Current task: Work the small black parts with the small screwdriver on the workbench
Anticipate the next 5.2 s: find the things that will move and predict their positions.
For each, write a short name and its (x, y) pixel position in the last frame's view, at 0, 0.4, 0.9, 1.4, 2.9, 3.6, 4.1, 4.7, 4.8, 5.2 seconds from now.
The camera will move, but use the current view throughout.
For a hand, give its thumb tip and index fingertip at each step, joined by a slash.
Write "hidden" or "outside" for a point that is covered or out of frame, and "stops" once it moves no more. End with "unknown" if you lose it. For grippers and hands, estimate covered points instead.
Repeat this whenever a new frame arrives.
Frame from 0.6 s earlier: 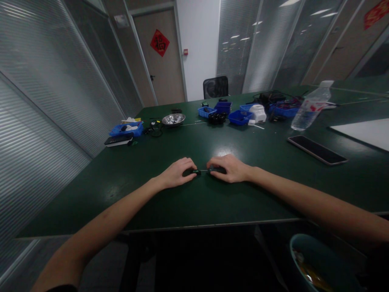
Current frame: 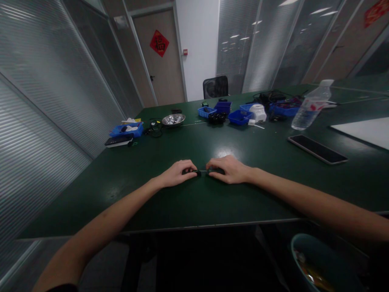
small green-handled screwdriver: (213, 170) (209, 173) (210, 168) (213, 155) (214, 153) (217, 154) stops
left hand: (197, 175)/(197, 174) (198, 176)/(196, 176) (198, 178)/(196, 175) (193, 179)/(195, 163) (198, 181)/(201, 159) (197, 179)/(197, 159) (197, 180)/(197, 159) (199, 176)/(197, 168) (199, 176)/(196, 171) (200, 178)/(200, 175)
right hand: (211, 175)/(208, 171) (208, 178)/(204, 173) (208, 173)/(205, 168) (215, 157)/(209, 152) (215, 157)/(211, 148) (236, 149)/(235, 134) (242, 141)/(242, 134) (242, 141)/(242, 135) (242, 142)/(242, 136) (226, 150)/(220, 142)

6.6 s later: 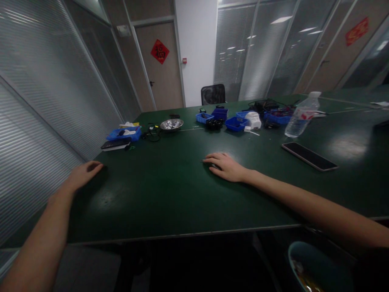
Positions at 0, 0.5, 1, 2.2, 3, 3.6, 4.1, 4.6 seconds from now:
small black part: (117, 167) (102, 168) (102, 168) (102, 168) (102, 168) (102, 168) hidden hidden

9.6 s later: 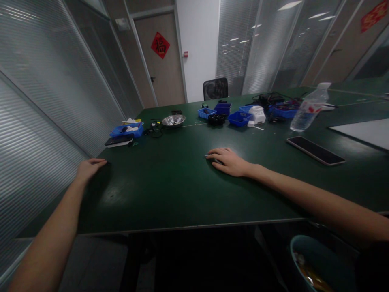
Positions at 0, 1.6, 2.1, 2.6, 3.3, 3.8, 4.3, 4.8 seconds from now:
small black part: hidden (105, 161) (152, 158) (195, 168) stops
left hand: (107, 162)/(104, 163) (110, 159)/(107, 159) (156, 159)/(155, 155) (197, 168)/(199, 164) (197, 173)/(196, 171) stops
right hand: (213, 165)/(206, 159) (213, 165)/(206, 159) (217, 159)/(211, 152) (216, 169)/(208, 165) stops

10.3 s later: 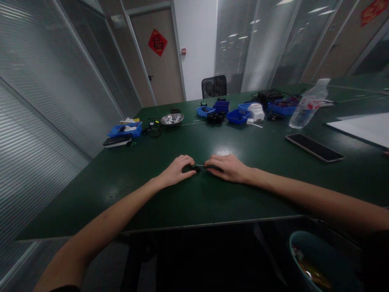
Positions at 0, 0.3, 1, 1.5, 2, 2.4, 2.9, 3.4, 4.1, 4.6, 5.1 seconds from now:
small green-handled screwdriver: (211, 166) (211, 166) (215, 155) (215, 156) (216, 152) (215, 153) (216, 156) (217, 155) (217, 155) (218, 154) (218, 157)
small black part: (191, 168) (191, 168) (190, 168) (190, 168) (192, 172) (143, 158) (94, 164) (98, 164) stops
left hand: (196, 173)/(194, 170) (195, 173)/(194, 170) (193, 172)/(191, 170) (193, 173)/(191, 170) (194, 178)/(199, 172) (146, 162)/(147, 157) (100, 165)/(95, 166) (90, 166)/(90, 165) (91, 160)/(90, 165) unknown
right hand: (211, 170)/(206, 167) (211, 170)/(206, 166) (215, 160)/(211, 155) stops

